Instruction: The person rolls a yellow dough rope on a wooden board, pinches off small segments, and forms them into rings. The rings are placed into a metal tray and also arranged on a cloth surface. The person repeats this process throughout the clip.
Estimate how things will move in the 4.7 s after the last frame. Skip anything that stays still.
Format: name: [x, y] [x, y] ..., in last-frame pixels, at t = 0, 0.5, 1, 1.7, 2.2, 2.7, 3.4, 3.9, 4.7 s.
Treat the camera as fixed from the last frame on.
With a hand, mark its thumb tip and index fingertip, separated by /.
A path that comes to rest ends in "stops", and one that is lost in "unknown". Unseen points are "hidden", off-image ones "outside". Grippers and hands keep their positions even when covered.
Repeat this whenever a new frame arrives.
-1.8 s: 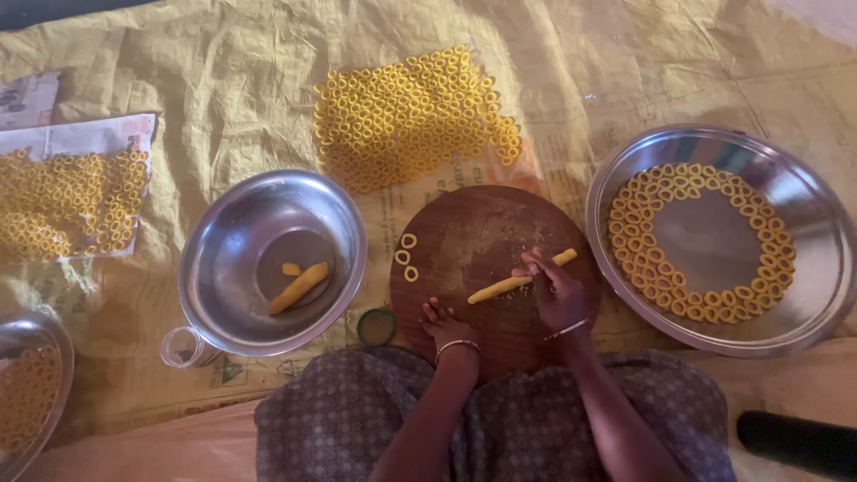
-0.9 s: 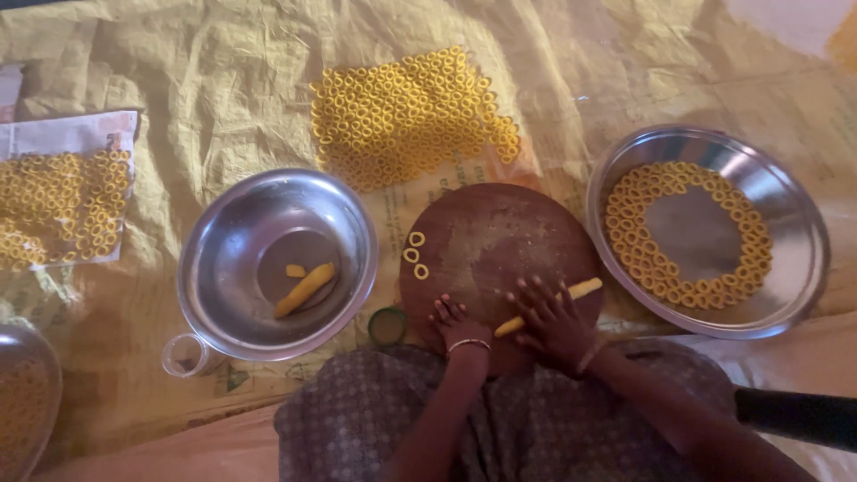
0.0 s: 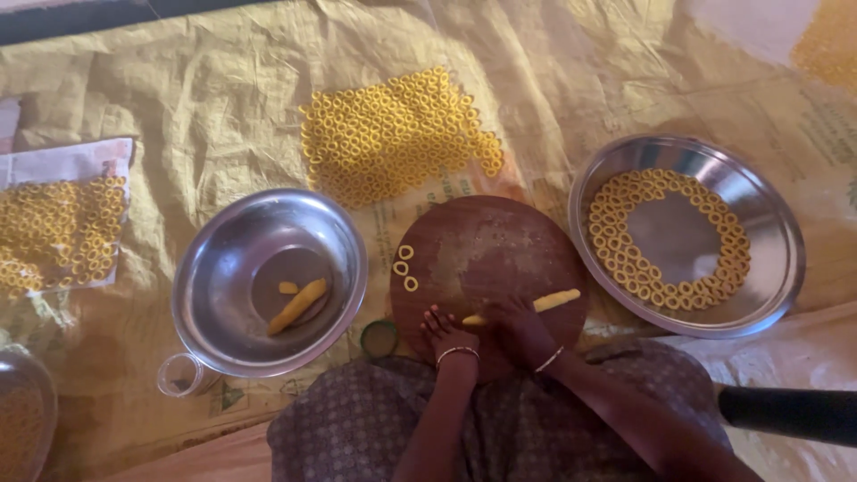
long yellow dough rope: [528, 308] [527, 273] [482, 251] [513, 288] [489, 250] [500, 295] [505, 293] [481, 239] [500, 265]
right hand: [499, 322]/[491, 305] [555, 256]/[562, 240] [468, 222]/[470, 189] [492, 314]/[479, 285] [457, 243]/[451, 213] [512, 316]/[504, 286] [516, 319]/[515, 280] [487, 208]/[494, 180] [481, 277]/[482, 243]

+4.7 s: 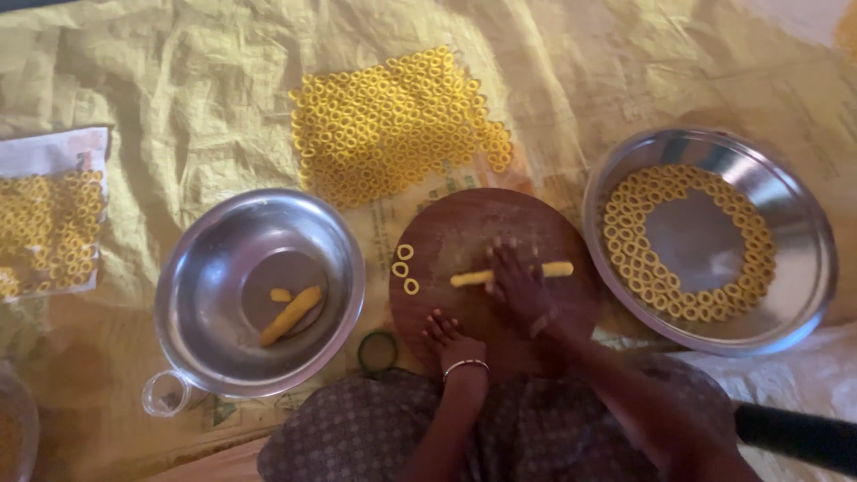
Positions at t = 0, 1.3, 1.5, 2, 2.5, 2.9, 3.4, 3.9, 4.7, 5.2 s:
long yellow dough rope: [512, 274] [511, 253] [515, 284] [509, 278] [505, 268] [507, 281] [503, 270] [510, 305] [512, 294] [545, 274]
left hand: [472, 339]/[450, 318] [473, 331]/[453, 312] [473, 327]/[452, 306] [471, 330]/[447, 311] [475, 332]/[452, 312] [476, 332]/[449, 313] [477, 326]/[449, 312] [455, 338]/[453, 311] [431, 312]/[423, 311] [496, 322]/[492, 297]
right hand: [489, 287]/[492, 250] [452, 248]/[449, 215] [465, 309]/[456, 276] [531, 282]/[531, 247] [520, 274]/[535, 236] [533, 296]/[537, 259] [523, 276]/[539, 237] [580, 327]/[582, 299] [545, 288]/[536, 266] [520, 295]/[508, 264]

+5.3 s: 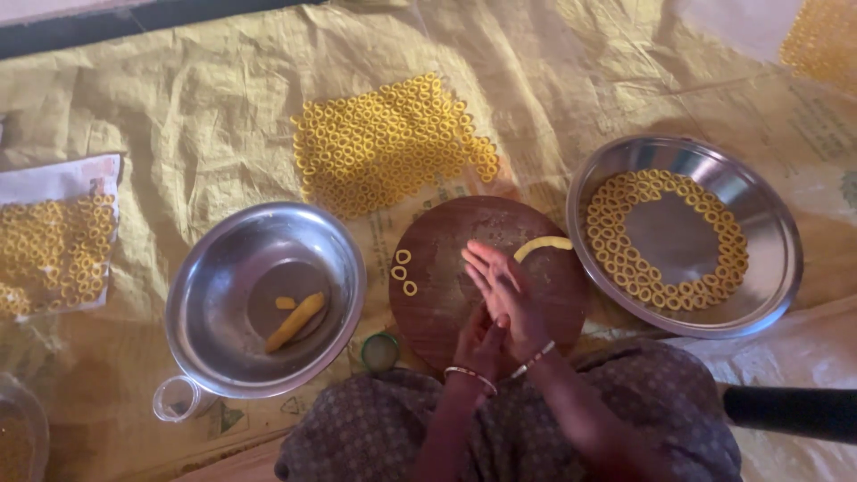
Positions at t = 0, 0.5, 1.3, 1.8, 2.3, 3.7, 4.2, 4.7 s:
long yellow dough rope: [522, 250] [522, 250] [522, 250] [510, 263] [501, 254] [493, 260] [496, 261] [495, 254]
left hand: [497, 320]/[505, 305] [600, 374]/[585, 346] [410, 212]/[369, 192] [441, 339]/[428, 337] [432, 327]/[416, 324] [438, 334]/[422, 324] [434, 337]/[423, 326] [430, 337]/[423, 324]
right hand: [498, 266]/[480, 244] [549, 157]/[556, 134] [433, 455]/[387, 435] [498, 325]/[470, 297] [457, 301]/[452, 274] [437, 330]/[432, 294] [434, 318]/[428, 286] [427, 303]/[424, 271]

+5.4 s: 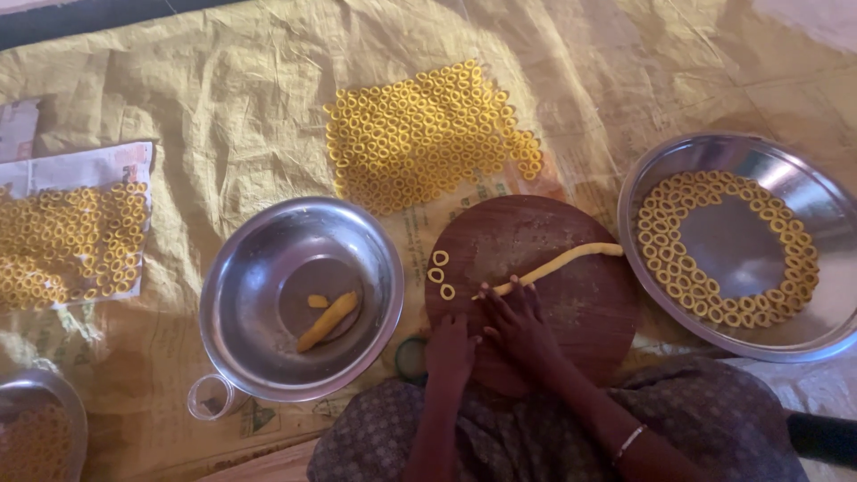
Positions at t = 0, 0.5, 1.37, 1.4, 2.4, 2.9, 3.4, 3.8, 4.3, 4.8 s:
right hand: [485, 327]/[482, 291] [484, 324]/[484, 289] [481, 300]/[479, 265] [480, 298]/[478, 263] [484, 298]/[486, 263] [491, 307]/[492, 270] [496, 315]/[498, 278] [499, 323]/[501, 286] [503, 317]/[501, 281] [504, 311]/[503, 276]

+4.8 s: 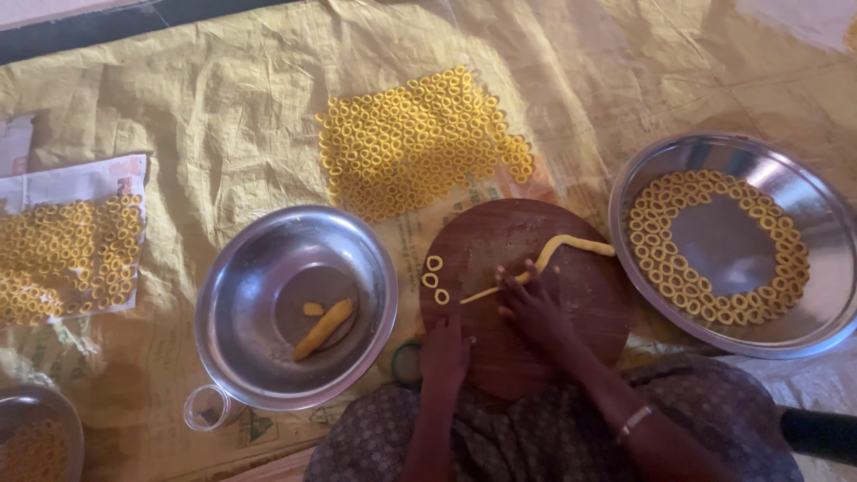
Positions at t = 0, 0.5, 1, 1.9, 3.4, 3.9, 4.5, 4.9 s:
long yellow dough rope: [542, 260] [542, 257] [542, 255] [542, 248] [522, 260] [528, 264] [535, 263] [537, 263]
left hand: [473, 341]/[457, 324] [471, 340]/[458, 322] [470, 340]/[457, 321] [467, 305]/[465, 289] [482, 308]/[480, 304] [480, 306]/[478, 308] [485, 309]/[482, 310] [486, 320]/[483, 312]
right hand: [501, 311]/[499, 276] [501, 305]/[500, 270] [498, 298]/[498, 263] [535, 295]/[524, 282] [506, 307]/[501, 298] [504, 307]/[496, 299] [506, 309]/[499, 298] [501, 318]/[492, 306]

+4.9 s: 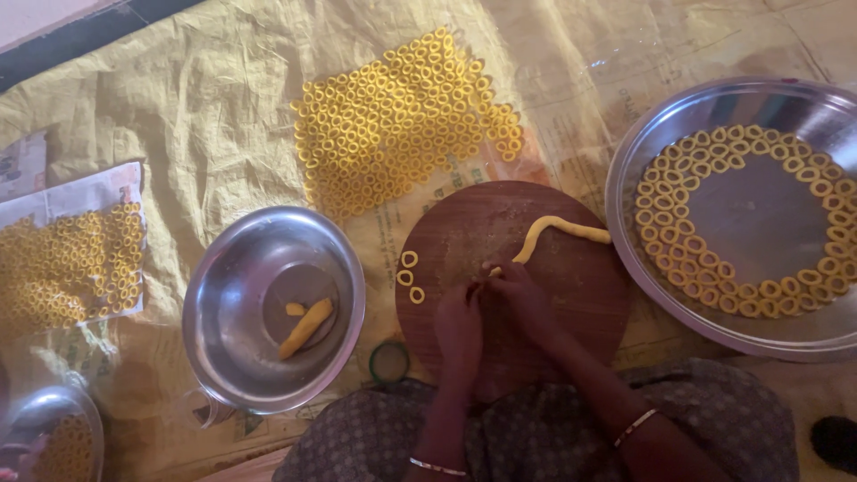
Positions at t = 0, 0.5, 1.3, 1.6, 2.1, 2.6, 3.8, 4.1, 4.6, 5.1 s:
small yellow dough ring: [479, 284] [464, 298] [478, 302] [478, 304] [479, 299] [482, 289] [483, 289] [482, 289] [487, 289] [495, 292]
left hand: [475, 294]/[474, 285] [459, 305]/[454, 302] [472, 297]/[474, 292] [471, 298]/[473, 294] [471, 295]/[473, 292] [467, 290]/[475, 285] [475, 288]/[468, 275] [477, 291]/[478, 284] [481, 295]/[471, 277] [488, 298]/[477, 276]

